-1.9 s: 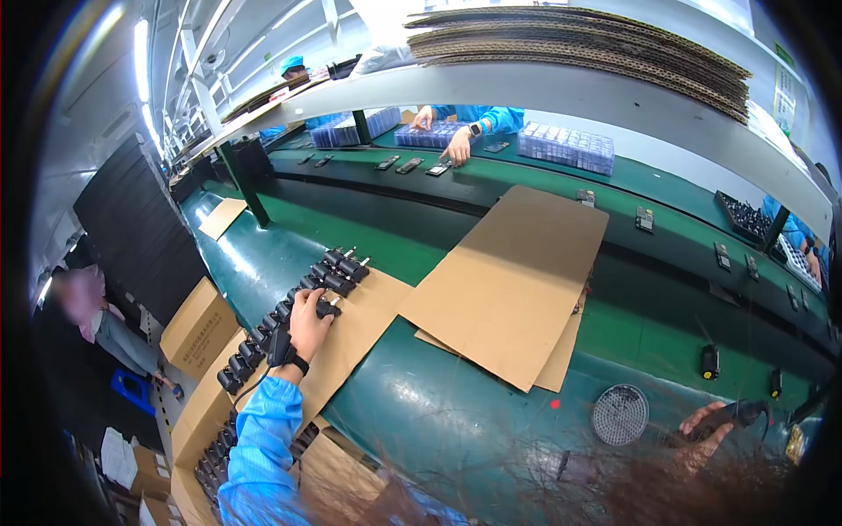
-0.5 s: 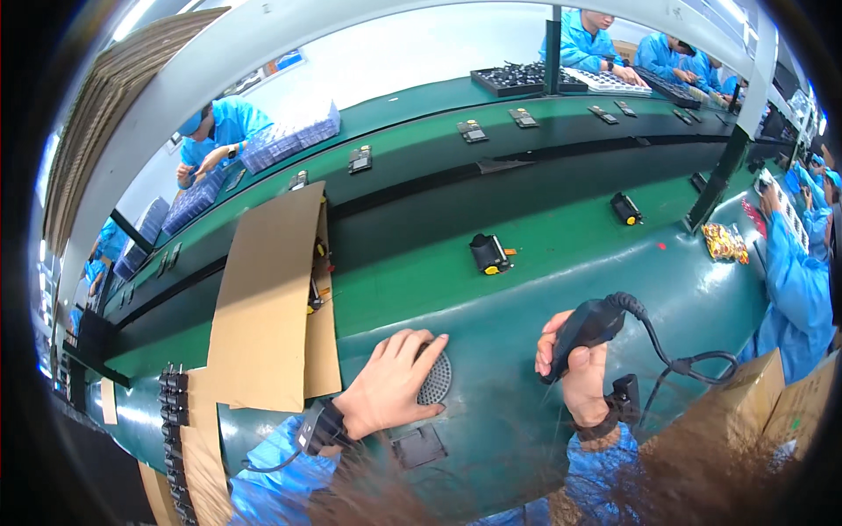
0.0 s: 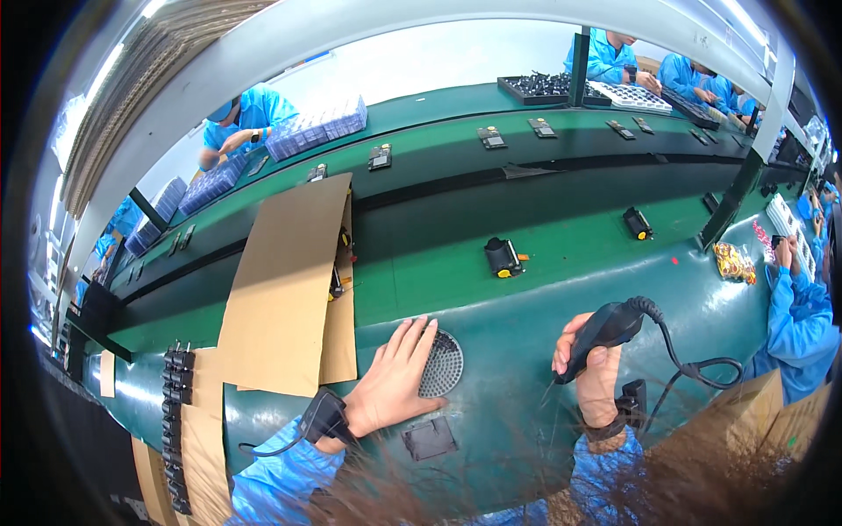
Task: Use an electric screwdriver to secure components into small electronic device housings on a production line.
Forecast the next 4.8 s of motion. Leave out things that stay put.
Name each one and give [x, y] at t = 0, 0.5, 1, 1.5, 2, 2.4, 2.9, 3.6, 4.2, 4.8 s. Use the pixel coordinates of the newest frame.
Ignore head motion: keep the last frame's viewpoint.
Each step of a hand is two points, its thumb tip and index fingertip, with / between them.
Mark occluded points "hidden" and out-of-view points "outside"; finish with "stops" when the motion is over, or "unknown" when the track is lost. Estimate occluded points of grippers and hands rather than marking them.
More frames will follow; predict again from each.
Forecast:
black electric screwdriver: [601, 333] [601, 333] [599, 336] [597, 335] [593, 339] [593, 338] [595, 346] [590, 351] [546, 392] [522, 385]
round perforated screw tray: [433, 364] [437, 359] [438, 345] [440, 327] [446, 331] [454, 348] [452, 369] stops
black device housing: [503, 258] [503, 258] [503, 258] [503, 258] [503, 258] [503, 258] [503, 258] [406, 426] [431, 439] [434, 439]
left hand: [445, 404]/[435, 325] [456, 388]/[432, 318] [458, 370]/[432, 304] [463, 360]/[435, 296] [468, 357]/[436, 294] [473, 377]/[453, 310] [433, 277]/[467, 245] [422, 453]/[407, 403] [439, 470]/[431, 426] [438, 472]/[434, 426]
right hand: [601, 354]/[567, 327] [605, 354]/[571, 328] [599, 360]/[567, 331] [594, 362]/[565, 330] [590, 364]/[561, 331] [587, 366]/[562, 331] [587, 375]/[563, 335] [581, 378]/[562, 337] [590, 444]/[499, 377] [552, 429]/[492, 374]

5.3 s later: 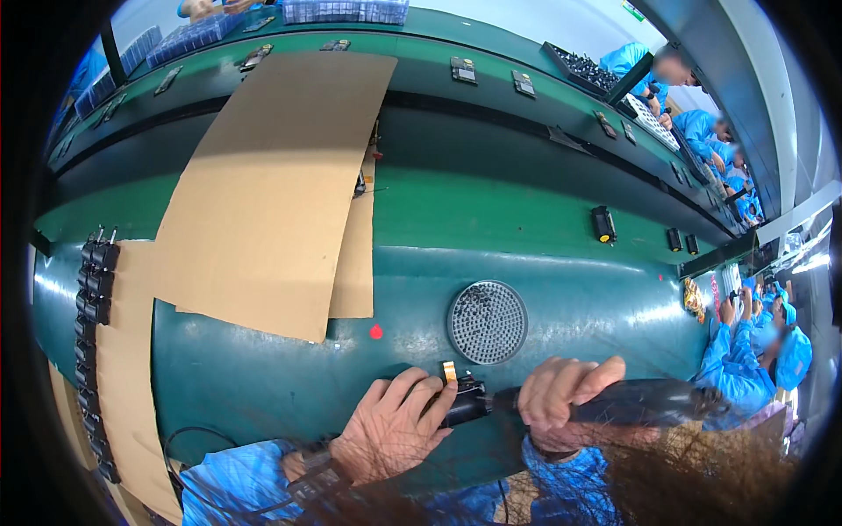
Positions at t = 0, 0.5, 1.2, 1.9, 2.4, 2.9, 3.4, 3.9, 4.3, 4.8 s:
black electric screwdriver: [612, 402] [591, 406] [602, 402] [597, 358] [609, 417] [576, 420] [562, 427] [624, 406] [629, 370] hidden
black device housing: [460, 402] [457, 403] [458, 404] [459, 404] [450, 407] [447, 406] [443, 411] [455, 410] [292, 415] [134, 392]
left hand: [443, 432]/[451, 388] [447, 434]/[453, 388] [446, 431]/[452, 387] [445, 432]/[450, 386] [443, 432]/[443, 378] [445, 431]/[444, 379] [448, 433]/[444, 378] [444, 433]/[447, 383] [321, 427]/[320, 384] [176, 399]/[140, 361]
right hand: [663, 433]/[588, 392] [619, 442]/[552, 395] [632, 445]/[561, 395] [629, 395]/[560, 339] [650, 446]/[576, 408] [597, 461]/[513, 413] [567, 471]/[497, 416] [658, 447]/[603, 394] [665, 398]/[626, 352] [656, 381]/[620, 341]

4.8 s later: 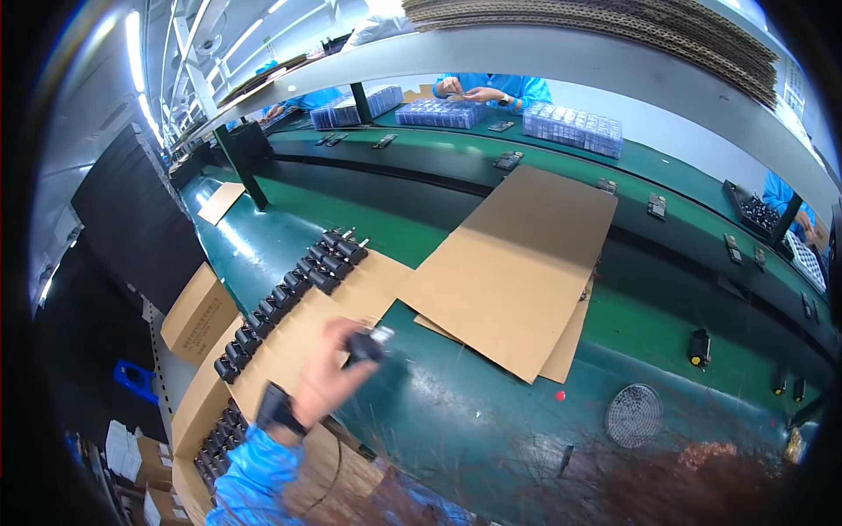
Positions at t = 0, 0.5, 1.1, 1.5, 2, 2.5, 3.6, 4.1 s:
black electric screwdriver: hidden hidden [704, 447] [707, 440] [710, 435] [721, 435] [694, 435] [689, 434]
black device housing: [364, 346] [302, 301] [321, 299] stops
black device housing: [699, 347] [699, 347] [699, 347] [675, 346] [595, 463] [597, 460] [590, 458] [586, 458]
left hand: [370, 373]/[361, 334] [310, 311]/[298, 287] [622, 358]/[643, 335] [651, 343]/[669, 334] [560, 487]/[579, 444] [568, 487]/[590, 448] [557, 483]/[581, 451] [556, 482]/[577, 451]
right hand: [728, 489]/[715, 453] [735, 486]/[717, 450] [692, 460]/[683, 434] [695, 450]/[684, 430] [704, 444]/[691, 423] [725, 455]/[698, 423] [708, 464]/[671, 422] [702, 468]/[668, 421]

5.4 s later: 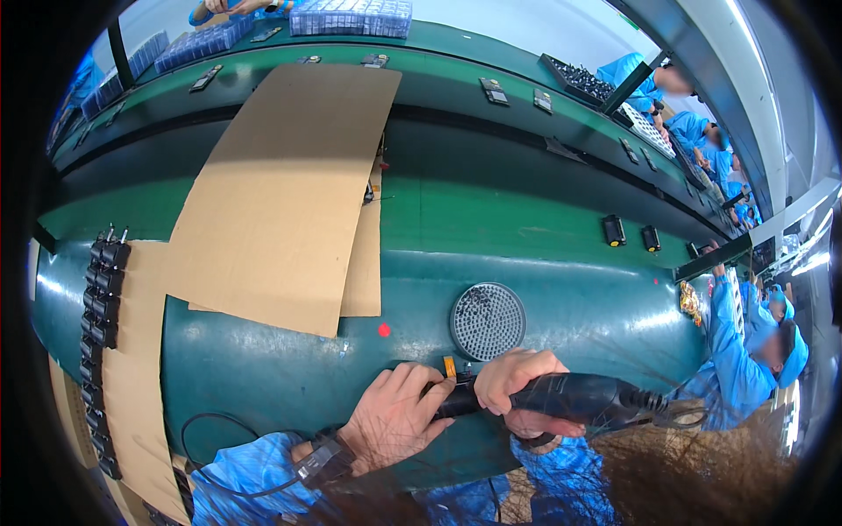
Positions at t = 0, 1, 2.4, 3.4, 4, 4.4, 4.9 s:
black electric screwdriver: [566, 396] [606, 341] [571, 393] [626, 361] [621, 364] [618, 366] [614, 368]
left hand: [446, 424]/[449, 385] [444, 423]/[449, 384] [437, 422]/[436, 371] [488, 364]/[487, 350] [499, 347]/[503, 338] [483, 335]/[485, 319] [454, 419]/[454, 366]
right hand: [583, 443]/[512, 383] [642, 371]/[580, 327] [624, 427]/[537, 386] [662, 404]/[612, 342] unknown

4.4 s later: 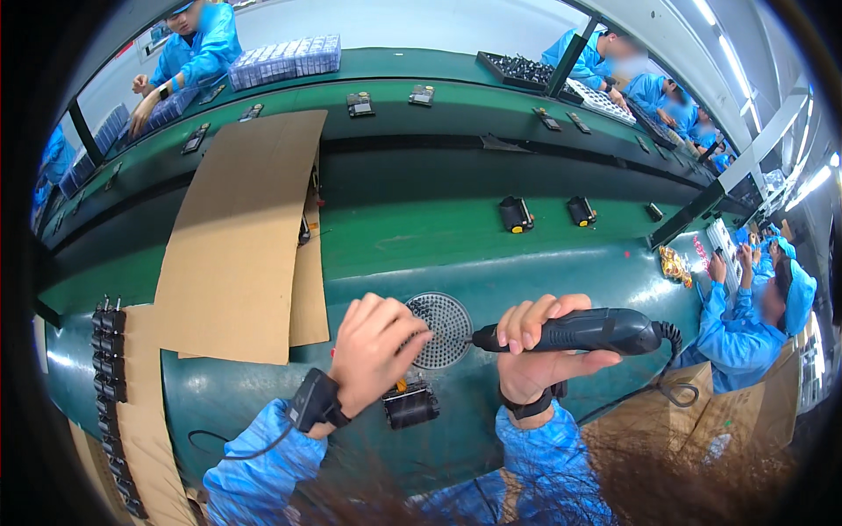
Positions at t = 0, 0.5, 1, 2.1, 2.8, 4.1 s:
black electric screwdriver: [556, 359] [552, 362] [510, 404] [478, 413] [604, 349] [526, 332]
black device housing: [412, 406] [417, 405] [419, 408] [410, 406] [266, 421] [116, 414]
left hand: [426, 346]/[422, 330] [413, 430]/[403, 379] [415, 435]/[406, 388] [411, 435]/[402, 387] [281, 458]/[277, 425] [376, 273]/[414, 229]

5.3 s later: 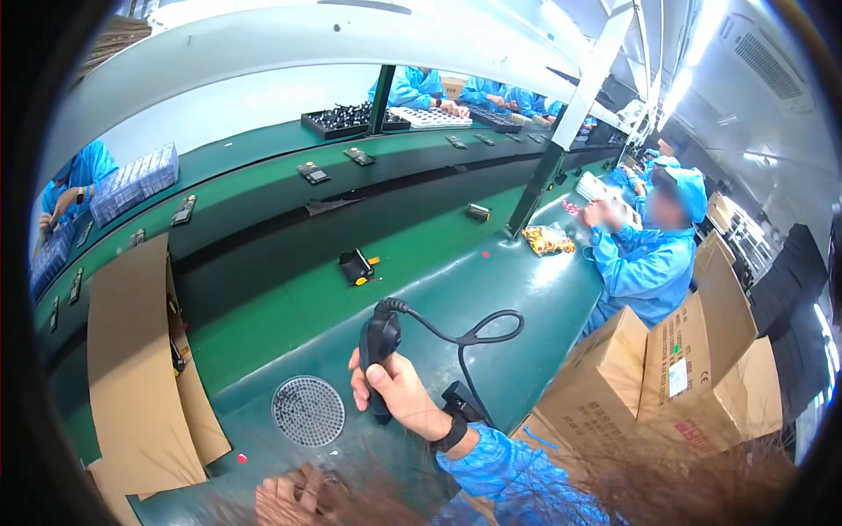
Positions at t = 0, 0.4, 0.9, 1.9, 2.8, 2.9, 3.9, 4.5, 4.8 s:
black electric screwdriver: [379, 350] [395, 349] [382, 372] [401, 391] [357, 452] [355, 451] [375, 378] [403, 389] [368, 460]
black device housing: [322, 494] [320, 489] [324, 485] [315, 478] [313, 481] [311, 481] [315, 480] [309, 483] [308, 486]
left hand: [332, 510]/[317, 467] [348, 513]/[327, 473] [352, 511]/[328, 472] [348, 503]/[318, 467] [345, 504]/[316, 465] stops
right hand: [361, 366]/[350, 363] [407, 352]/[373, 352] [428, 390]/[354, 370] [476, 401]/[370, 386] [407, 487]/[325, 457] [401, 486]/[324, 456] [424, 389]/[352, 375] [474, 395]/[375, 385] [412, 480]/[334, 465]

